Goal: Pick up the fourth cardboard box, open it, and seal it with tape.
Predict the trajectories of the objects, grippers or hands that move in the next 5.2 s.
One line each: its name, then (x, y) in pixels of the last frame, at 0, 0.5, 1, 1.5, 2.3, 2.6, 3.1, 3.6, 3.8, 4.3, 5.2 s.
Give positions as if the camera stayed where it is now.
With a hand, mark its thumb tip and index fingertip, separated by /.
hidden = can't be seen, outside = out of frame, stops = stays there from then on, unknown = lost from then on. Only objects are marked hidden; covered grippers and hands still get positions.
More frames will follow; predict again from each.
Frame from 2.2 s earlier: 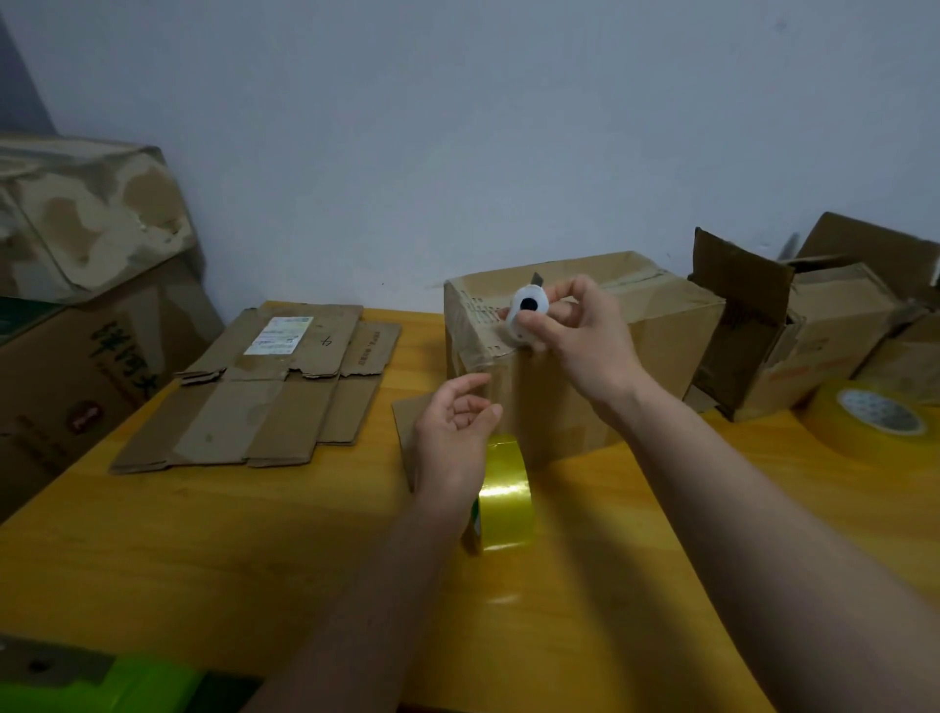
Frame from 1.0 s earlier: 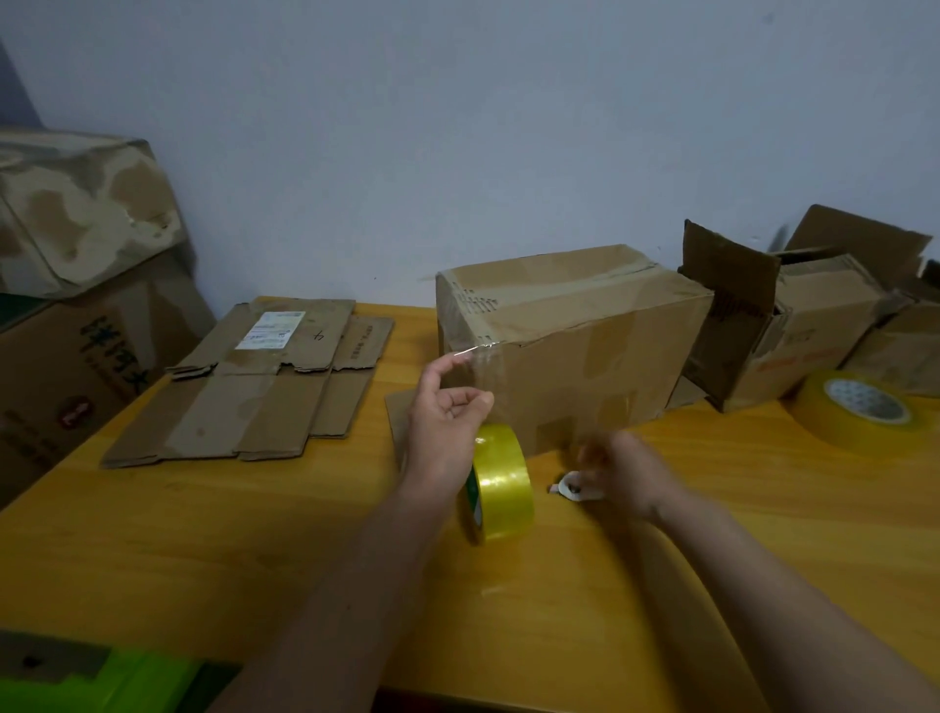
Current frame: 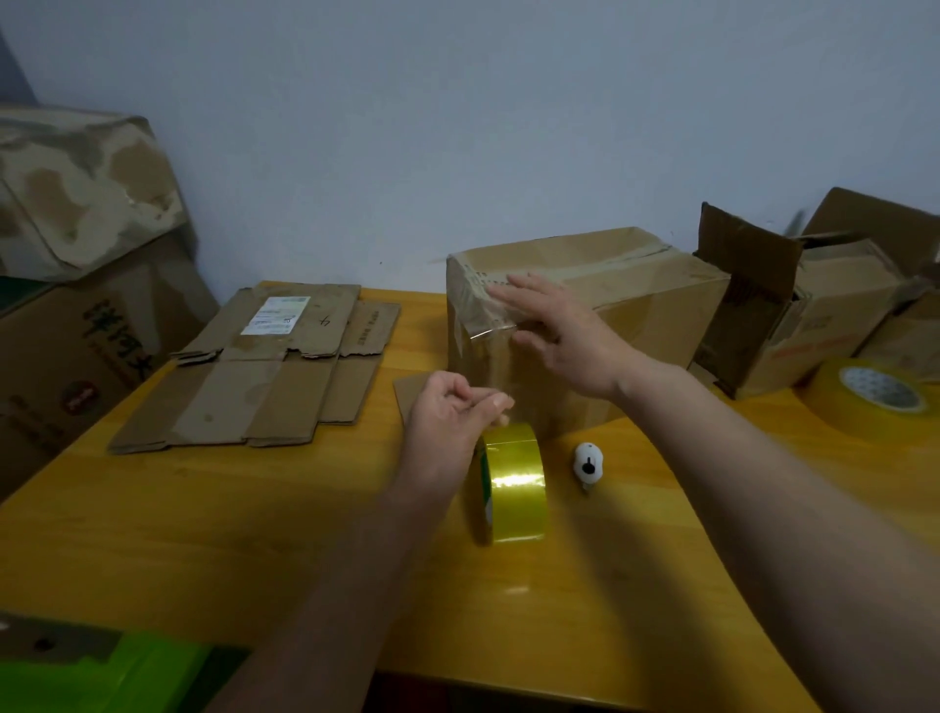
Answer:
brown cardboard box with barcode label: (585, 329) (585, 329) (585, 329) (585, 329) (585, 329) (585, 329) (585, 329) (517, 338) (504, 368) (485, 365) (484, 359)
yellow tape roll with green core: (511, 482) (520, 489) (541, 510) (544, 517) (709, 570) (815, 537) (779, 559) stops
left hand: (500, 400)/(476, 396) (508, 421)/(503, 383) (535, 414)/(526, 370) (528, 417)/(527, 416) (652, 419)/(652, 423) (733, 446)/(748, 460) (494, 220)/(480, 231) (458, 258)/(437, 291) (453, 291)/(452, 313) (374, 301)/(456, 318) (439, 447)/(440, 333)
right hand: (515, 331)/(487, 286) (524, 411)/(516, 411) (553, 413)/(546, 411) (550, 421)/(545, 419) (656, 453)/(670, 397) (729, 543)/(773, 457) (615, 392)/(634, 345) (606, 253)/(583, 268) (589, 257)/(558, 288) (587, 293)/(527, 297) (408, 395)/(437, 303)

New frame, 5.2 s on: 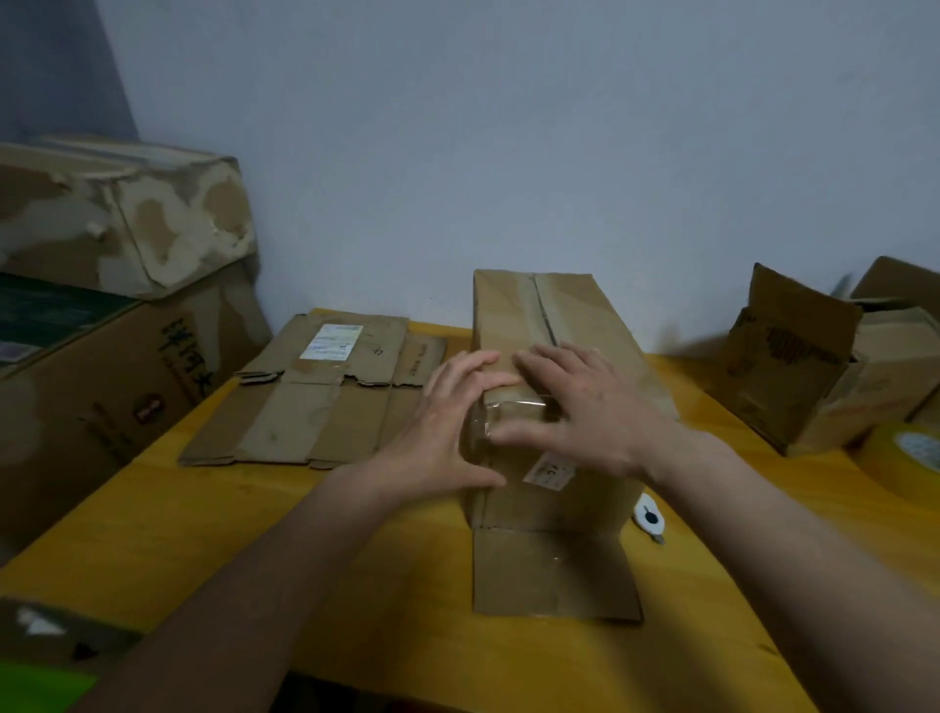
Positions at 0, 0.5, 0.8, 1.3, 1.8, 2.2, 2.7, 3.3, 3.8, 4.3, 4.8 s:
brown cardboard box with barcode label: (558, 400) (553, 400) (554, 401) (550, 401) (554, 397) (566, 392) (550, 396) (585, 407) (618, 374) (548, 418) (596, 420)
left hand: (512, 483)/(520, 372) (420, 420)/(497, 360) (418, 411)/(496, 359) (427, 409)/(498, 362) (506, 371)/(512, 374) (559, 400)/(518, 360) (678, 415)/(600, 357) (512, 430)/(543, 394) (511, 341)/(503, 324) (511, 338)/(454, 286) (683, 441)/(633, 381)
right hand: (498, 431)/(515, 344) (477, 416)/(502, 355) (475, 415)/(504, 376) (481, 394)/(511, 378) (663, 352)/(641, 347) (657, 394)/(645, 370) (630, 513)/(616, 496) (717, 387)/(723, 377) (786, 328)/(783, 357) (648, 438)/(658, 464) (723, 391)/(741, 387)

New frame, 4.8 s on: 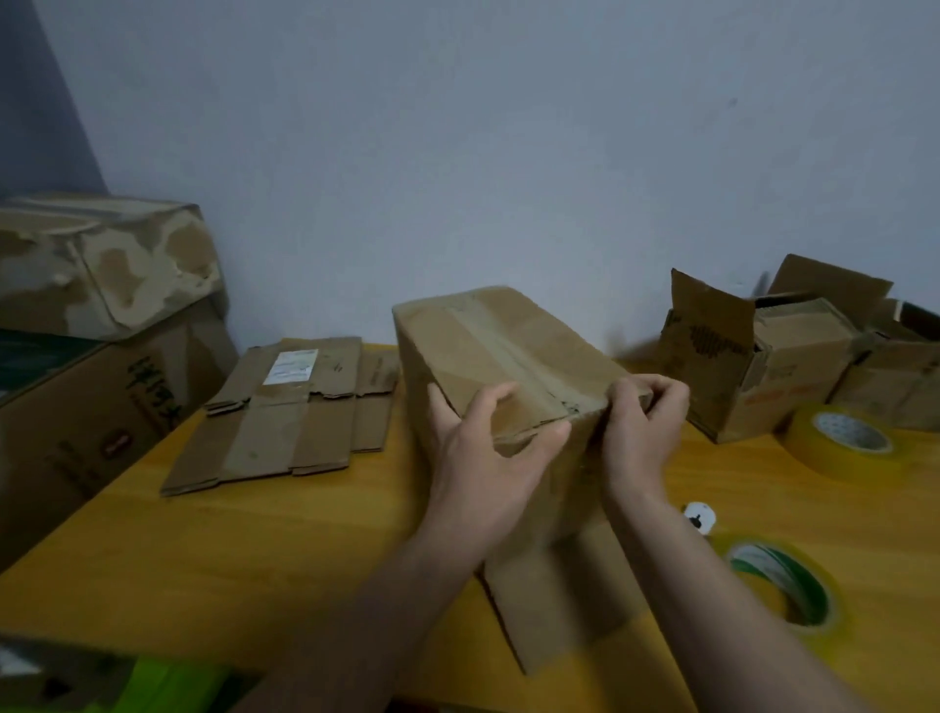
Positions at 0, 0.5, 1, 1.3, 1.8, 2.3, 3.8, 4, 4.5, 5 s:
brown cardboard box with barcode label: (514, 419) (542, 425) (539, 423) (539, 423) (539, 423) (539, 423) (539, 423) (539, 423) (535, 415) (536, 399)
yellow tape roll with green core: (775, 591) (775, 591) (775, 591) (770, 600) (736, 595) (732, 525) (694, 441) (689, 439) (667, 445) (589, 470)
left hand: (564, 428)/(528, 381) (573, 465)/(577, 392) (628, 579)/(661, 515) (693, 655)/(666, 545) (695, 569)/(692, 579) (608, 485)/(614, 499) (444, 392)/(448, 410) (447, 385)/(456, 415) (451, 399)/(454, 363) (555, 398)/(531, 368)
right hand: (617, 384)/(631, 380) (638, 406)/(642, 416) (735, 521)/(738, 530) (751, 639)/(757, 585) (726, 599)/(733, 580) (698, 533)/(718, 498) (746, 451)/(711, 375) (743, 450)/(708, 380) (708, 457)/(689, 376) (593, 442)/(588, 387)

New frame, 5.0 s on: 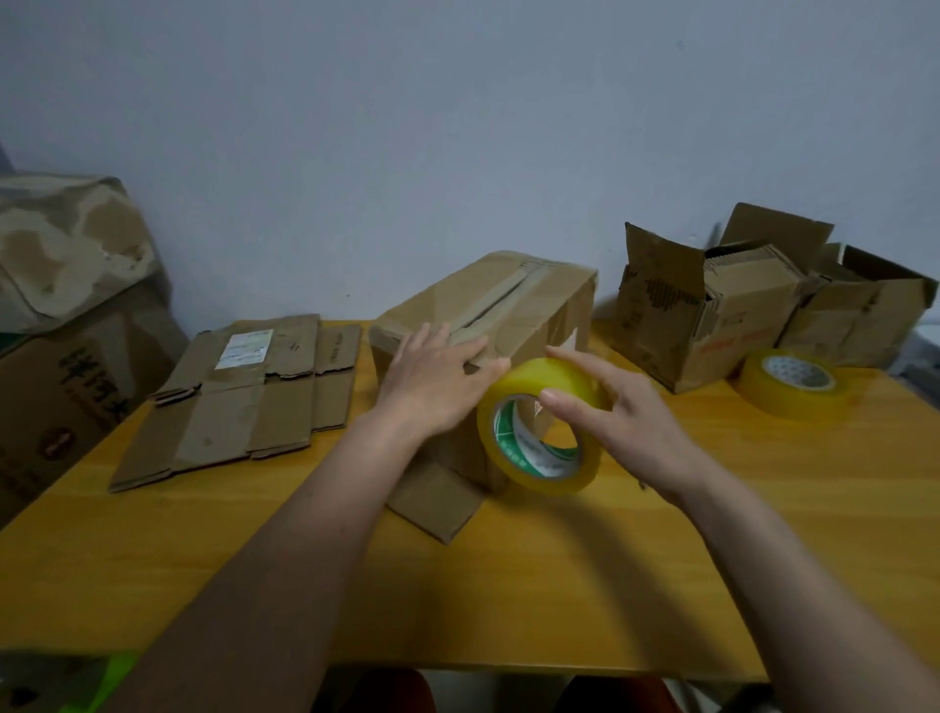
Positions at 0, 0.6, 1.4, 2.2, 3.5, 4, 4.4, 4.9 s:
brown cardboard box with barcode label: (492, 360) (500, 355) (530, 344) (521, 350) stops
yellow tape roll with green core: (540, 425) (534, 467) (534, 467) (476, 457) (454, 473) (459, 506) (486, 514) (492, 514)
small white box cutter: hidden hidden (473, 340) (486, 361) (551, 467) stops
left hand: (507, 357)/(485, 329) (517, 385)/(481, 324) (473, 379)/(408, 285) (443, 381)/(449, 385) (415, 398)/(431, 376) (430, 429)/(428, 393) (505, 485)/(421, 400) (493, 463)/(484, 434)
right hand: (541, 396)/(538, 342) (649, 462)/(628, 445) (470, 340)/(475, 345) (492, 368)/(489, 357) (446, 346)/(431, 326) (462, 450)/(467, 451) (493, 434)/(491, 456) (497, 433)/(491, 455)

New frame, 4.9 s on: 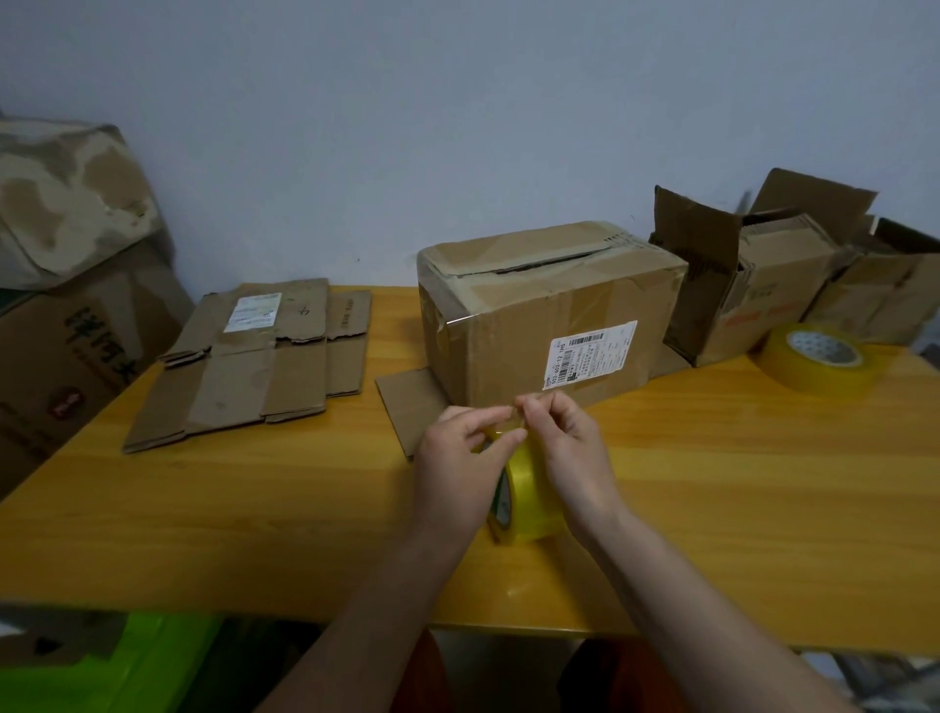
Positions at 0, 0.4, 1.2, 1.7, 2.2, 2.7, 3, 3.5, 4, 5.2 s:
brown cardboard box with barcode label: (548, 316) (548, 316) (548, 316) (544, 327) (501, 331) (500, 333) (496, 332) (482, 328) stops
yellow tape roll with green core: (524, 482) (528, 477) (689, 467) (671, 461) stops
left hand: (521, 432)/(512, 403) (505, 420)/(508, 422) (581, 290)/(543, 245) (479, 253)/(461, 276) (440, 284)/(477, 277) (476, 353)/(473, 307) (458, 383)/(444, 315) (393, 359)/(439, 323) (391, 330)/(427, 303) (527, 310)/(500, 265)
right hand: (524, 401)/(517, 424) (558, 387)/(576, 340) (667, 517)/(667, 447) (594, 303)/(598, 291) (574, 249)/(538, 266) (531, 358)/(529, 293) (483, 353)/(481, 284) (408, 343)/(444, 291) (420, 318)/(454, 317) (581, 293)/(536, 297)

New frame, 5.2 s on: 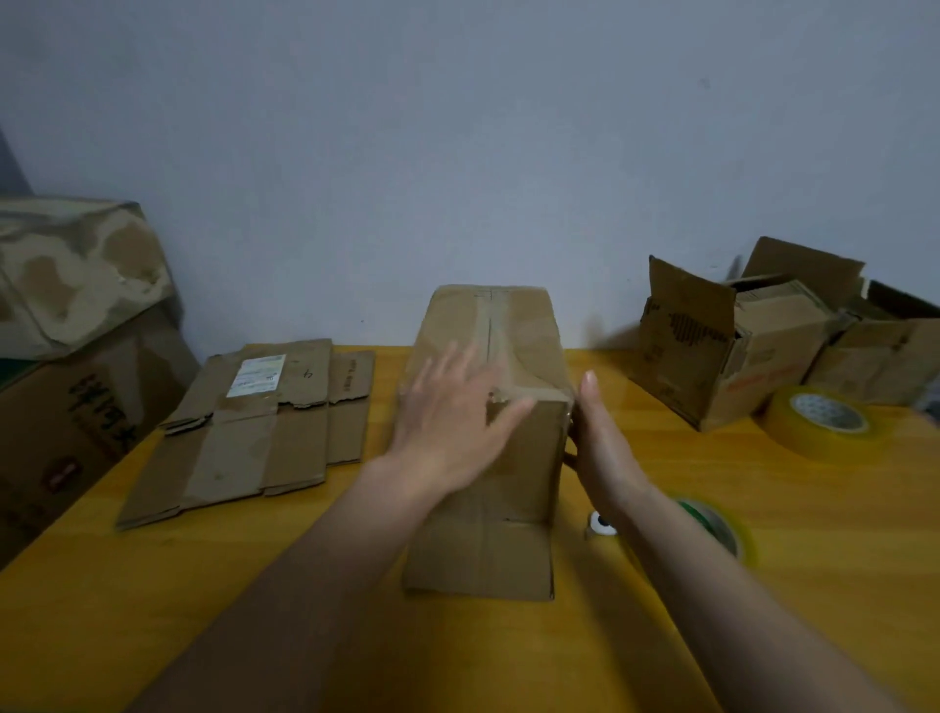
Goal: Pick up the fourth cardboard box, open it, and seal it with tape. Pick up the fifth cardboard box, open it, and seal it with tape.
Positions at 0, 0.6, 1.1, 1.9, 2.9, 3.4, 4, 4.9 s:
brown cardboard box with barcode label: (488, 404) (418, 402) (438, 378) (458, 392) (567, 346) (598, 332) stops
flattened cardboard box with white label: (235, 423) (235, 423) (235, 423) (235, 423) (235, 423) (235, 423) (249, 426) (472, 433)
left hand: (530, 391)/(502, 341) (357, 374)/(336, 381) (411, 470)/(383, 442) (433, 376)/(330, 357) (535, 341)/(486, 328) (378, 467)/(353, 429) (252, 530)/(209, 483) (442, 486)/(420, 398)
right hand: (582, 373)/(538, 371) (489, 461)/(477, 446) (527, 360)/(490, 318) (552, 356)/(546, 316) (666, 361)/(687, 333) (490, 415)/(494, 406) (301, 465)/(297, 474) (456, 331)/(479, 337)

